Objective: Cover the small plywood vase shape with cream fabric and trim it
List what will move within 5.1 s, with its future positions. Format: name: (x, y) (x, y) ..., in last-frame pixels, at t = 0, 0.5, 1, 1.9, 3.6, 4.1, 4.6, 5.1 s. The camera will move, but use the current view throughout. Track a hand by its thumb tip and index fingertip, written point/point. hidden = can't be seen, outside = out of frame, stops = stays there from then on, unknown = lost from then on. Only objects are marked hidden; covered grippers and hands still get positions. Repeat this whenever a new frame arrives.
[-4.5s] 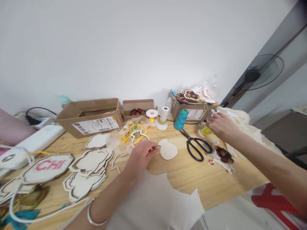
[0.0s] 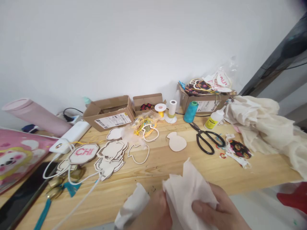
cream fabric piece: (185, 195) (184, 176) (181, 170) (177, 175) hidden (172, 184) (163, 179) (170, 192)
small plywood vase shape: (177, 142) (177, 142) (177, 142) (177, 142) (172, 153) stops
left hand: (173, 193)/(182, 187) (167, 150)/(167, 149) (163, 148)/(166, 150) (169, 155)/(171, 154) unknown
right hand: (196, 202)/(187, 192) (196, 157)/(192, 154) (198, 155)/(200, 155) (182, 147)/(185, 149) (174, 165)/(170, 141) (170, 130)/(164, 127) (180, 161)/(179, 158) (184, 161)/(186, 162)

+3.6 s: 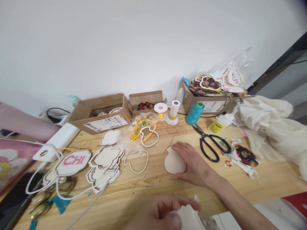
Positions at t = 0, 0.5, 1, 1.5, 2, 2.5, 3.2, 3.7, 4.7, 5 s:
cream fabric piece: hidden (179, 216) (167, 202) (174, 214) (173, 209) (171, 202) (163, 211) (176, 210) (201, 210) outside
right hand: (176, 176)/(173, 148) (173, 138)/(166, 133) (186, 179)/(185, 173) (190, 176)/(191, 176) (190, 176)/(189, 178) (189, 168)/(187, 169) (184, 171)/(182, 174) (190, 213)/(193, 208) unknown

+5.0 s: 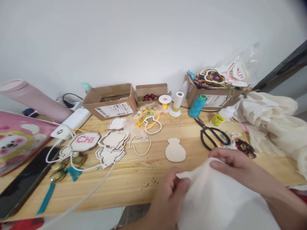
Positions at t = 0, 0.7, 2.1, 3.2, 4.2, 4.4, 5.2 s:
cream fabric piece: (218, 201) (187, 171) (186, 168) (188, 169) (189, 169) (189, 169) (185, 168)
left hand: (187, 179)/(187, 180) (165, 147)/(164, 153) (164, 140)/(163, 145) (178, 156)/(178, 146) (179, 156)/(178, 143) (176, 149)/(176, 142) (175, 132)/(176, 135)
right hand: (204, 159)/(209, 166) (190, 143)/(189, 146) (191, 138)/(189, 140) (176, 136)/(177, 137) (177, 134)/(177, 136) (178, 133)/(177, 136) (182, 135)/(181, 137)

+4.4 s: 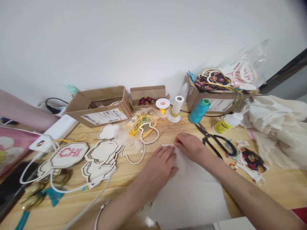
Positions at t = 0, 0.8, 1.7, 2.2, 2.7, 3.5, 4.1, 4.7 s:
cream fabric piece: (192, 190) (187, 188) (186, 191) (180, 193) (183, 197) stops
left hand: (176, 163)/(176, 153) (174, 142)/(175, 145) (176, 161)/(181, 150) (163, 148)/(168, 139) (179, 174)/(178, 153) (179, 175)/(175, 148) (178, 174)/(173, 148) (168, 193)/(165, 166)
right hand: (177, 142)/(177, 145) (182, 144)/(181, 147) (183, 141)/(181, 143) (181, 157)/(177, 144) (182, 156)/(179, 144) (181, 156)/(175, 145) (184, 154)/(177, 144) (181, 159)/(173, 148)

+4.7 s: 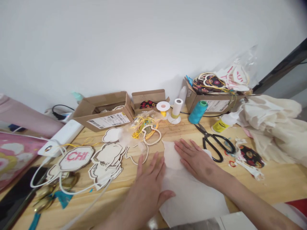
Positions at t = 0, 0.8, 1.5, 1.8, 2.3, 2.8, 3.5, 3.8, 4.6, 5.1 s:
left hand: (173, 191)/(169, 165) (181, 195)/(173, 156) (185, 208)/(176, 159) (179, 209)/(175, 162) (179, 212)/(175, 163) (177, 202)/(173, 160) (183, 179)/(175, 148) (179, 179)/(175, 150) (179, 173)/(176, 147) (174, 181)/(173, 157)
right hand: (183, 158)/(174, 148) (182, 189)/(173, 164) (186, 192)/(175, 164) (183, 184)/(173, 159) (171, 163)/(166, 147) (180, 176)/(173, 155) (183, 175)/(175, 156) (182, 164)/(173, 150) (180, 172)/(173, 155) (176, 162)/(171, 150)

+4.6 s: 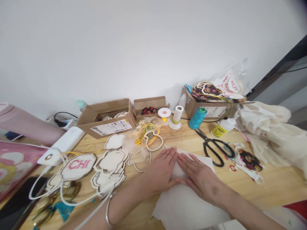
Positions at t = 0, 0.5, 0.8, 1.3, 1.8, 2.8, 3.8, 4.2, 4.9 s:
left hand: (184, 179)/(179, 152) (178, 187)/(176, 162) (178, 187)/(176, 162) (185, 201)/(178, 161) (172, 208)/(169, 167) (181, 213)/(179, 170) (183, 215)/(177, 169) (182, 211)/(178, 169) (178, 164)/(171, 144)
right hand: (184, 177)/(176, 161) (179, 167)/(173, 155) (179, 165)/(172, 152) (187, 188)/(177, 167) (186, 193)/(175, 169) (189, 196)/(179, 171) (177, 162)/(172, 146) (183, 158)/(180, 148) (182, 162)/(179, 152)

